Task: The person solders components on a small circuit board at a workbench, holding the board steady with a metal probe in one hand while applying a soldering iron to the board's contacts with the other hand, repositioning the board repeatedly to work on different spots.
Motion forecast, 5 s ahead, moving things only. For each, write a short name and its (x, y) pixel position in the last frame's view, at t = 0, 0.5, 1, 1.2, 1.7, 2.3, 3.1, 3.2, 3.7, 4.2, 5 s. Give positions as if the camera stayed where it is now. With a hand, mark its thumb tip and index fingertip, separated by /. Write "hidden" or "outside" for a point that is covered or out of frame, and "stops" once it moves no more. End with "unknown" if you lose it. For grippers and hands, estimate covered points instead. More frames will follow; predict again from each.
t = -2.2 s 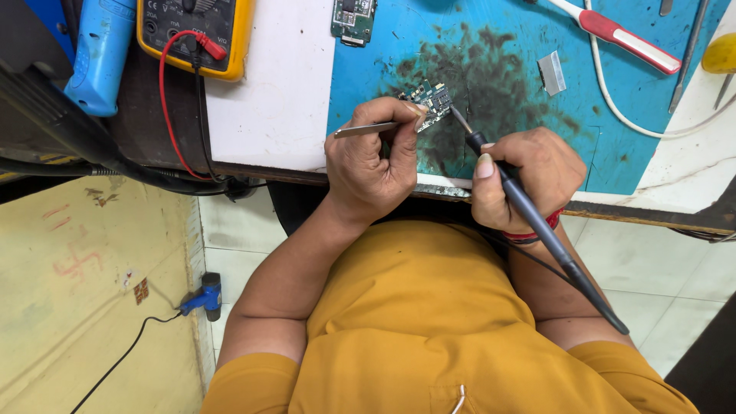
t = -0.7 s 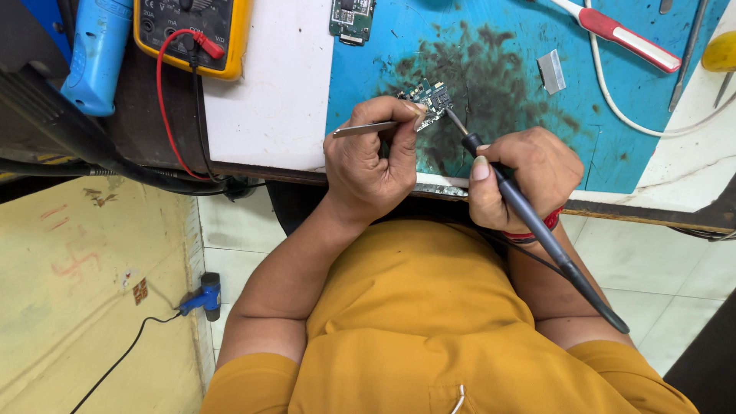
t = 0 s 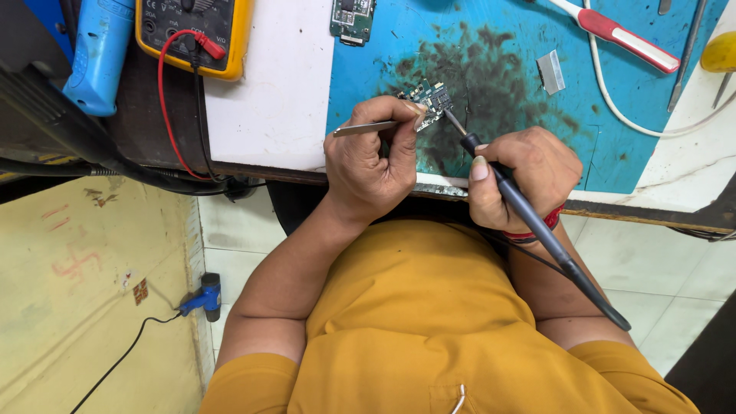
dark gray soldering iron: (522, 207) (528, 207) (545, 202) stops
right hand: (478, 155)/(488, 153) (487, 154)/(500, 148) (500, 155)/(509, 142) (494, 157)/(505, 151) stops

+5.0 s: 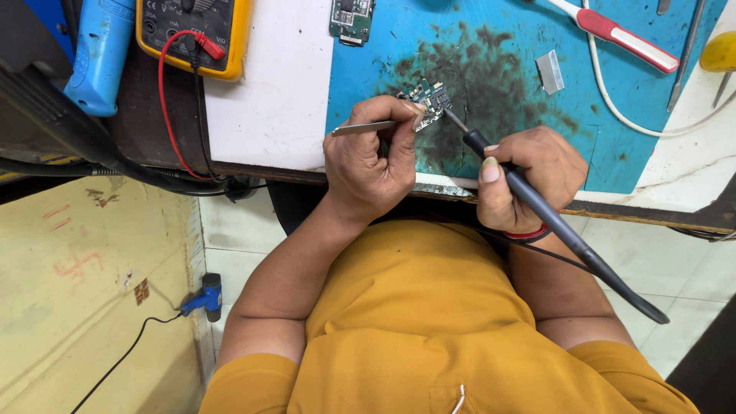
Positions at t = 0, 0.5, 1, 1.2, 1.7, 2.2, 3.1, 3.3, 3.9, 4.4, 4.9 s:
dark gray soldering iron: (538, 205) (541, 203) (539, 204) (539, 203) (539, 203) (540, 204) (538, 204) (538, 205) (538, 205) (529, 179) (454, 155)
metal tweezers: (374, 125) (386, 131) (389, 134) (388, 135) (386, 132) (386, 132) (386, 132) (384, 132) (384, 132) (353, 121) (301, 182)
small green circuit board: (424, 102) (425, 100) (425, 100) (425, 100) (425, 101) (425, 100) (423, 100) (423, 101) (423, 100) (421, 120) (412, 139)
left hand: (415, 116)/(404, 109) (428, 119)/(417, 110) (435, 121)/(420, 115) (435, 121)/(420, 115) (429, 120)/(418, 114) (430, 119)/(419, 112) (429, 121)/(416, 112) (426, 120)/(415, 114) (429, 119)/(415, 112) (397, 117)/(384, 105) (336, 171)/(324, 157)
right hand: (489, 156)/(501, 150) (491, 156)/(503, 149) (493, 155)/(502, 150) (492, 155)/(504, 150) (490, 156)/(502, 151) (493, 156)/(504, 151) (491, 156)/(501, 151) (493, 156)/(502, 151) (489, 156)/(501, 151) (504, 143)/(512, 125) (406, 165)/(449, 113)

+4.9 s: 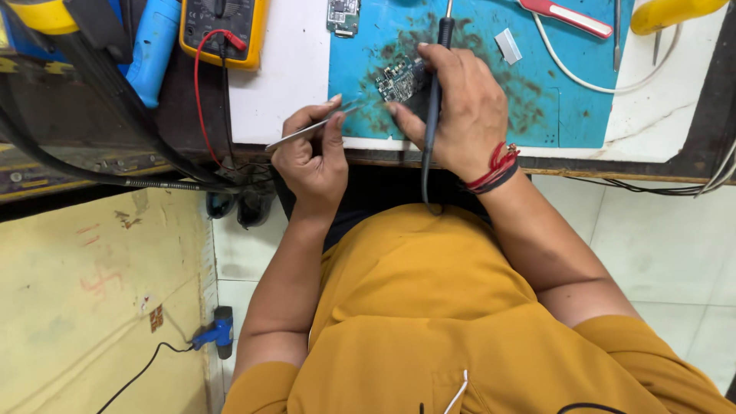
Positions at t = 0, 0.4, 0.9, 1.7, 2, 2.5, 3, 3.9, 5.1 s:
dark gray soldering iron: (436, 90) (426, 81) (444, 86) (515, 100) stops
metal tweezers: (312, 127) (305, 132) (321, 118) (352, 71) (357, 74) (355, 74) (356, 76) stops
small green circuit board: (400, 80) (394, 77) (414, 73) (411, 62) stops
left hand: (341, 115)/(330, 105) (333, 118)/(323, 101) (351, 101)/(341, 85) (391, 62)/(379, 57) (393, 62)/(383, 58) (392, 61)/(380, 55) (391, 63)/(380, 56) (391, 65)/(380, 58) (390, 68)/(379, 63)
right hand: (398, 108)/(427, 50) (388, 102)/(418, 45) (406, 104)/(435, 52) (466, 71)/(469, 71) (462, 75)/(469, 78) stops

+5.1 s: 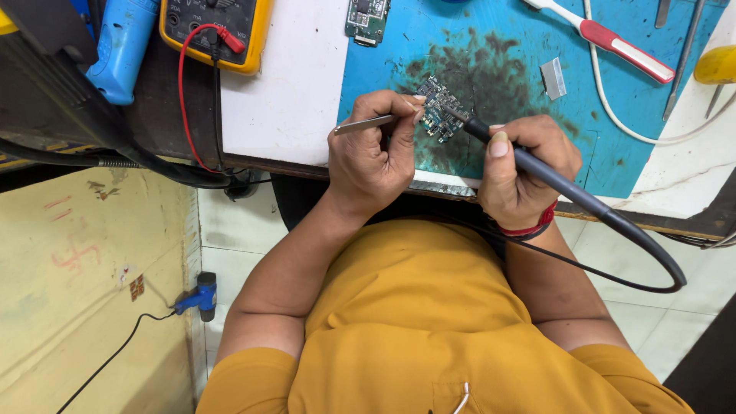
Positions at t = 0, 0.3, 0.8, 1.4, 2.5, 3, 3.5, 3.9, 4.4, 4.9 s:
dark gray soldering iron: (552, 179) (550, 179) (546, 179) (547, 180) (535, 161) (551, 180) (550, 180) stops
right hand: (499, 133)/(503, 137) (499, 132)/(503, 136) (495, 133)/(499, 137) (493, 133)/(499, 136) (500, 132)/(522, 117) (501, 137)/(507, 136) stops

